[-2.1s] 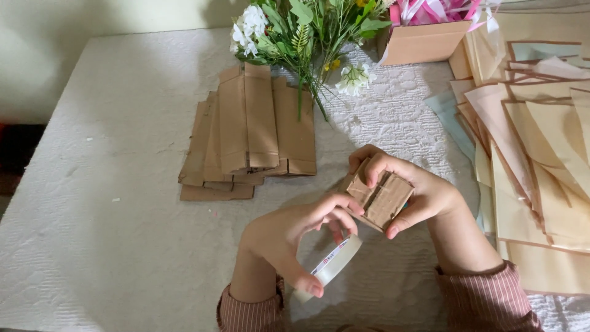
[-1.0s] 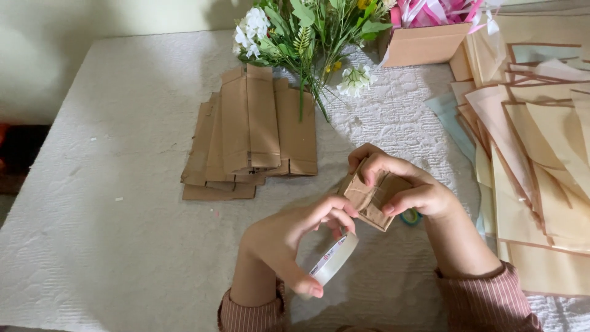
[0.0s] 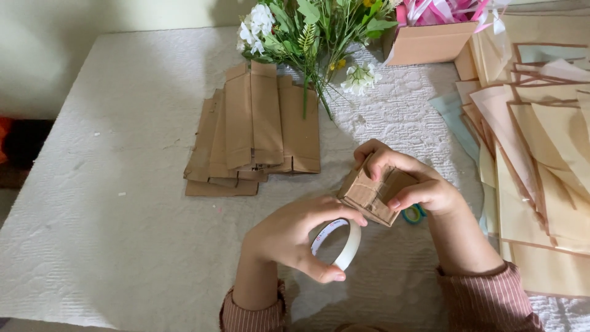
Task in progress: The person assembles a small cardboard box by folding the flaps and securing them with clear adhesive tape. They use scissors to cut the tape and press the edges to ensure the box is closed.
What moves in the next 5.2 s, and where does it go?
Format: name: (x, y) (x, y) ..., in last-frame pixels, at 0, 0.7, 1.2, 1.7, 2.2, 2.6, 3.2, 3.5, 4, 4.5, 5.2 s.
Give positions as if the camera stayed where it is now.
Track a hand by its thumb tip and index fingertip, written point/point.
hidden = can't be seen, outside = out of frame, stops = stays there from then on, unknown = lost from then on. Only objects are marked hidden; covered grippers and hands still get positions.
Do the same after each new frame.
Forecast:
small cardboard box: (374, 191) (374, 175) (378, 184) (374, 179) (371, 178) (370, 173) (379, 177) (384, 179) (385, 171) (381, 177) (376, 166)
roll of clear tape: (336, 246) (344, 216) (346, 229) (349, 225) (345, 220) (345, 222) (348, 229) (346, 229) (360, 230) (338, 233) (347, 213)
left hand: (341, 277)/(363, 224) (357, 245)/(365, 187) (358, 256)/(365, 210) (364, 249)/(361, 202) (359, 243)/(357, 198) (358, 242)/(359, 200) (356, 238)/(365, 205) (355, 240)/(372, 207) (367, 229)/(369, 209) (365, 215)/(359, 216) (359, 192)/(362, 192)
right hand: (394, 206)/(378, 182) (388, 183)/(374, 155) (392, 193)/(379, 173) (375, 179)/(367, 173) (380, 178)/(363, 170) (368, 180)/(363, 170) (384, 162)/(358, 164) (390, 153)/(358, 152) (386, 156)/(358, 155) (381, 173)/(357, 155) (382, 157)/(357, 137)

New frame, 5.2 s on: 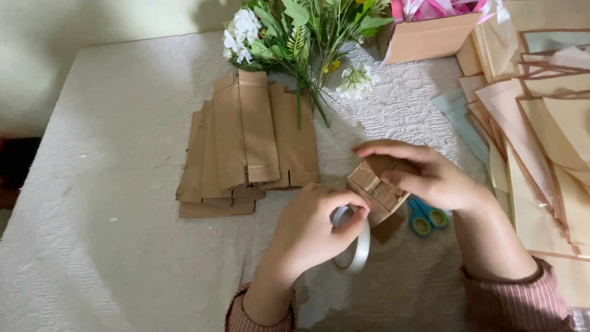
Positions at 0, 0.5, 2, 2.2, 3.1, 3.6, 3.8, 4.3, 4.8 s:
small cardboard box: (381, 189) (360, 211) stops
roll of clear tape: (351, 240) (367, 199) (348, 208) (347, 209) (318, 215) (308, 225) (308, 227) (300, 221) (305, 209)
blue-handled scissors: (419, 208) (419, 208) (428, 239) (439, 240) (403, 245) (391, 252) (392, 257) (391, 268) (471, 228)
left hand: (364, 217)/(367, 215) (396, 213)/(379, 178) (372, 211)/(367, 175) (371, 215)/(370, 181) (338, 218)/(345, 196) (321, 232)/(338, 213) (322, 235)/(335, 214) (314, 225)/(331, 207) (318, 216)/(331, 190)
right hand: (387, 174)/(357, 154) (462, 124)/(442, 120) (447, 289)/(429, 239) (461, 285)/(441, 241) (424, 284)/(438, 274) (418, 282)/(421, 277) (415, 290)/(420, 281) (413, 295)/(406, 277) (504, 254)/(486, 240)

